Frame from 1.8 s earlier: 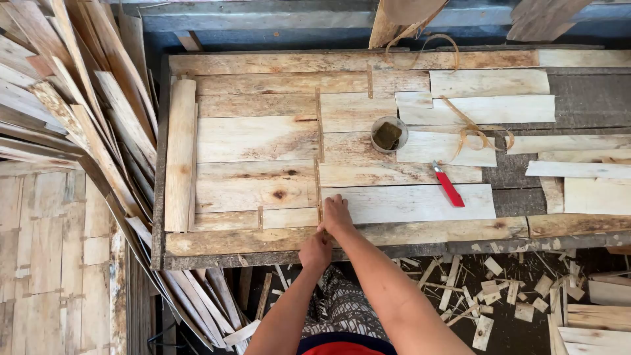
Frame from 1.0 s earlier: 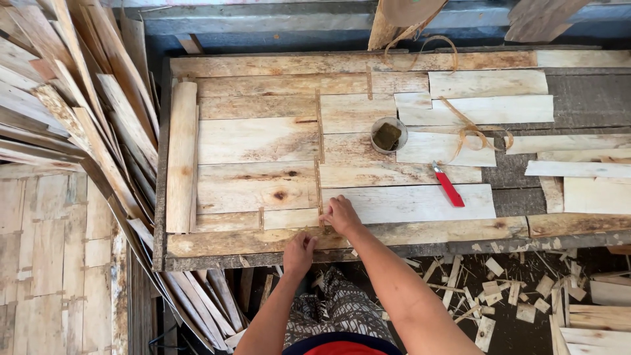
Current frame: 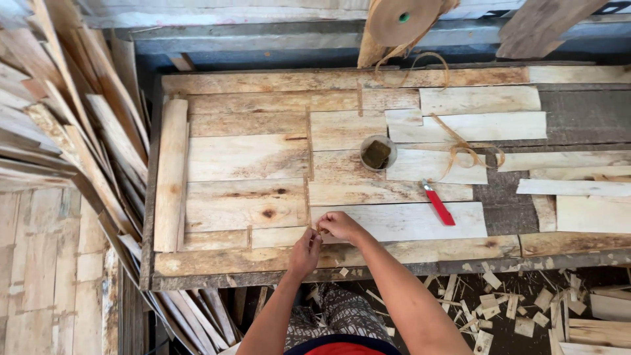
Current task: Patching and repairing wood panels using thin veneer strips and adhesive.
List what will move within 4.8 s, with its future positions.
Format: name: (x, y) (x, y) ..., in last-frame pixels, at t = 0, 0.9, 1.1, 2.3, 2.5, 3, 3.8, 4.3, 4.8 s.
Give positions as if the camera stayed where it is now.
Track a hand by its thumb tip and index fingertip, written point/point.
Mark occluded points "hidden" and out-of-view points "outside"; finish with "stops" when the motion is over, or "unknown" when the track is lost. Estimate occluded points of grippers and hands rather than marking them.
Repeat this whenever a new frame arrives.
short strip of brown paper tape: (319, 231) (374, 161) (375, 156) (373, 158) (373, 158) (373, 157) (314, 210) (281, 231) (282, 233)
left hand: (319, 236)/(317, 238) (367, 164)/(363, 169) (365, 158)/(359, 157) (363, 164)/(358, 164) (366, 166)/(359, 166) (372, 164)/(368, 167) (291, 234)/(289, 237) (276, 240)/(276, 244) (279, 241)/(278, 245)
right hand: (320, 223)/(318, 226) (384, 156)/(382, 159) (386, 151)/(385, 154) (370, 161)/(391, 150) (368, 161)/(390, 153) (375, 147)/(392, 149) (314, 208)/(314, 204) (288, 227)/(288, 218) (284, 223)/(291, 221)

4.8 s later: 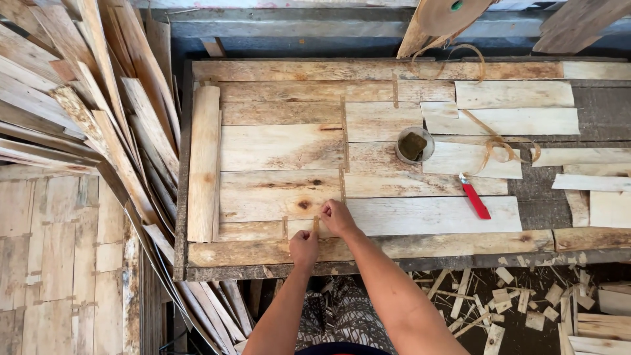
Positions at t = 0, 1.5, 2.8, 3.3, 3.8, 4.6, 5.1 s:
short strip of brown paper tape: (317, 224) (315, 224) (315, 219) (313, 219) (314, 220) (311, 216) (306, 216)
left hand: (314, 233)/(312, 236) (315, 232)/(315, 238) (319, 227)/(318, 234) (321, 229)/(316, 227) (324, 232)/(319, 230) (304, 220)/(301, 220) (301, 222)/(299, 220)

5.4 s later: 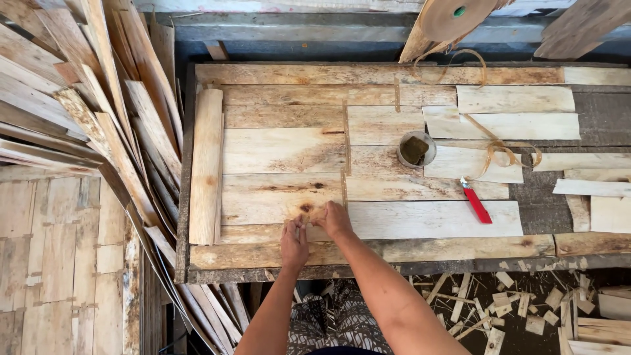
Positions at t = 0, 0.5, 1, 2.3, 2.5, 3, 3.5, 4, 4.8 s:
short strip of brown paper tape: (307, 219) (309, 220) (313, 223) (410, 149) (408, 149) (413, 145) (419, 141) (387, 181) (328, 230)
left hand: (303, 225)/(302, 225) (306, 229)/(305, 230) (308, 229)/(306, 229) (404, 170)/(403, 155) (408, 166)/(409, 150) (411, 163)/(408, 148) (402, 160)/(401, 147) (326, 200)/(326, 195) (306, 248)/(310, 237)
right hand: (309, 223)/(326, 213) (320, 218)/(318, 217) (320, 221)/(321, 222) (416, 151)/(418, 152) (413, 150)/(415, 150) (412, 151)/(413, 150) (423, 145)/(425, 143) (380, 176)/(382, 176) (328, 230)/(331, 229)

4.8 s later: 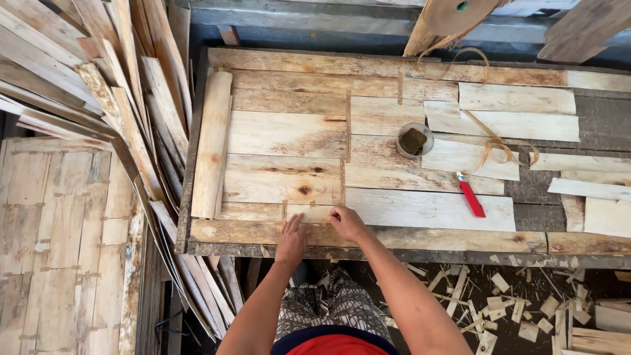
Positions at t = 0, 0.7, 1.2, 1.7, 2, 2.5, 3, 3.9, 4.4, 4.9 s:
short strip of brown paper tape: (328, 219) (323, 222) (324, 221) (327, 220) (330, 213) (282, 215) (256, 223) (253, 222) stops
left hand: (305, 235)/(310, 224) (305, 236)/(308, 220) (306, 236)/(309, 219) (308, 231)/(309, 218) (308, 233)/(307, 220) (249, 225)/(252, 217) (244, 230)/(249, 222) (246, 234)/(253, 227) stops
right hand: (328, 219)/(331, 218) (326, 221)/(330, 221) (327, 219)/(330, 220) (328, 219)/(331, 221) (330, 213)/(331, 216) (283, 216)/(287, 219) (259, 221)/(263, 222) (257, 218)/(260, 218) (258, 220)/(261, 213) (253, 218)/(264, 216)

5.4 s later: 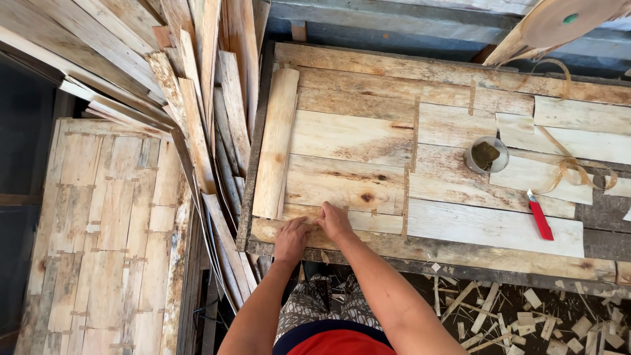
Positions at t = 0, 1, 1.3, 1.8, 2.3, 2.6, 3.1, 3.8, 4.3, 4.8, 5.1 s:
left hand: (307, 233)/(311, 228) (304, 232)/(306, 222) (306, 228)/(306, 217) (311, 228)/(307, 214) (313, 230)/(306, 216) (312, 229)/(306, 214) (318, 226)/(307, 218) (316, 233)/(308, 218) stops

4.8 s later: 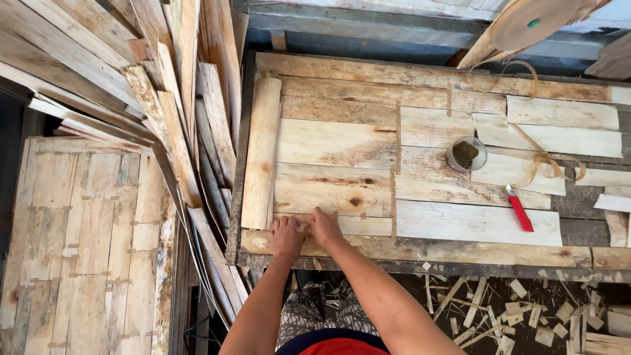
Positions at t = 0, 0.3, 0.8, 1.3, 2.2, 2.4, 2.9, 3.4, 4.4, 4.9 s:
left hand: (306, 239)/(297, 224) (307, 238)/(298, 227) (318, 242)/(320, 216) (346, 237)/(349, 214) (348, 240)/(350, 216) (348, 242)/(351, 217) (346, 240)/(352, 216) (358, 229)/(350, 216) (414, 215)/(409, 212) (439, 207)/(434, 203)
right hand: (310, 221)/(315, 219) (314, 232)/(311, 227) (364, 233)/(368, 214) (368, 232)/(371, 210) (365, 242)/(366, 217) (361, 243)/(364, 217) (364, 243)/(364, 218) (396, 234)/(400, 236) (440, 221)/(439, 216) (469, 208)/(469, 204)

